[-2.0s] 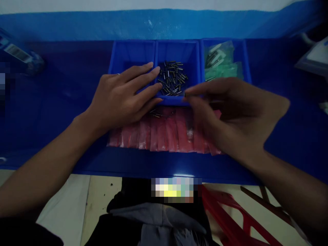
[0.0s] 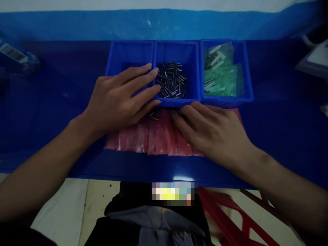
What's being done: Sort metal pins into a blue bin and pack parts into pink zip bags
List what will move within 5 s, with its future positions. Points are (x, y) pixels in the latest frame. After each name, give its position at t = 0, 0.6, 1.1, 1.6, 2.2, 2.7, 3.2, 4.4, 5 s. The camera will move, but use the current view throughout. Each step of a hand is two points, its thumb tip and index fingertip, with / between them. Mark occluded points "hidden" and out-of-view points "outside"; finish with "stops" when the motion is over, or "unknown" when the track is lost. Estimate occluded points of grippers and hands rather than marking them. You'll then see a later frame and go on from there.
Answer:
right hand: (186, 119)/(178, 122) (199, 102)/(189, 90) (172, 129)/(151, 122) (169, 131)/(151, 122) (170, 130)/(159, 124) (174, 124)/(163, 121) (182, 119)/(169, 107) (183, 118)/(170, 113) (176, 123)/(161, 118)

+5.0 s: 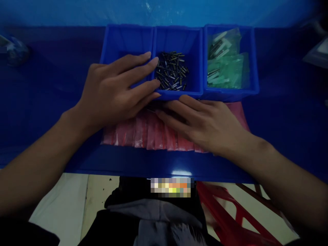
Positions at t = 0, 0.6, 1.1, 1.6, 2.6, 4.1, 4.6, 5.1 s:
left hand: (152, 100)/(160, 85) (152, 98)/(158, 86) (150, 95)/(163, 77) (152, 97)/(160, 80) (151, 99)/(161, 83) (151, 97)/(160, 86) (152, 99)/(161, 86) (153, 100)/(158, 84)
right hand: (176, 117)/(160, 112) (169, 118)/(150, 112) (170, 114)/(158, 115) (181, 112)/(166, 104) (190, 112)/(176, 105) (245, 61)/(238, 32) unknown

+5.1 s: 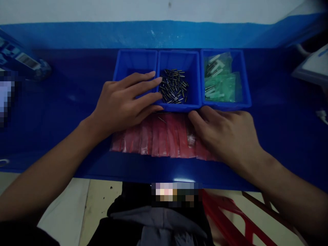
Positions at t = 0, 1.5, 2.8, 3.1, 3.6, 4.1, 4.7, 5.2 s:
blue bin of green bags: (225, 79) (225, 79) (225, 79) (225, 79) (225, 78) (226, 78) (222, 68) (225, 78)
left hand: (157, 111)/(162, 98) (158, 109)/(164, 96) (159, 108)/(164, 96) (159, 108)/(164, 97) (158, 103)/(163, 88) (159, 101)/(163, 88) (158, 102)/(164, 87) (153, 90)/(164, 87)

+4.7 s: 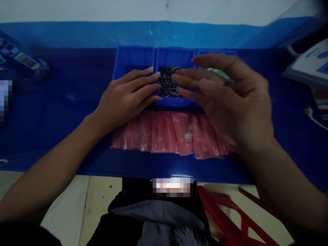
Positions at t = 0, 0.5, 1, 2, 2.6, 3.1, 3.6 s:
pink zip bag: (230, 125) (230, 125) (230, 125) (230, 125) (230, 125) (230, 125) (210, 131)
blue plastic bin: (134, 64) (132, 63) (133, 63) (132, 72) stops
blue bin of metal pins: (174, 74) (175, 75) (176, 77) (176, 81) stops
blue bin of green bags: (216, 68) (218, 78) (218, 62) (224, 74) stops
left hand: (157, 101)/(162, 87) (152, 89)/(162, 86) (156, 106)/(165, 87) (156, 108)/(162, 96) (156, 109)/(161, 98) (171, 158)/(181, 138) (174, 156)/(179, 135)
right hand: (199, 89)/(196, 67) (159, 113)/(154, 117) (184, 103)/(191, 99) (196, 110)/(191, 105) (167, 81)/(162, 82) (229, 146)/(221, 135) (198, 153)/(197, 133)

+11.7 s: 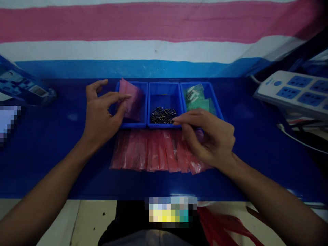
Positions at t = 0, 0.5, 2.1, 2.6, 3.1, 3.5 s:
pink zip bag: (131, 100) (134, 107) stops
pink zip bag: (196, 159) (196, 159) (191, 155) (176, 141) (164, 123) (182, 143)
left hand: (130, 104)/(131, 95) (141, 117)/(142, 108) (152, 137)/(159, 131) (167, 153)/(169, 120) (149, 117)/(139, 109) (169, 178)/(176, 133)
right hand: (184, 128)/(175, 123) (183, 133)/(171, 134) (185, 142)/(175, 145) (193, 140)/(194, 138) (178, 142)/(172, 126) (165, 165)/(179, 168)

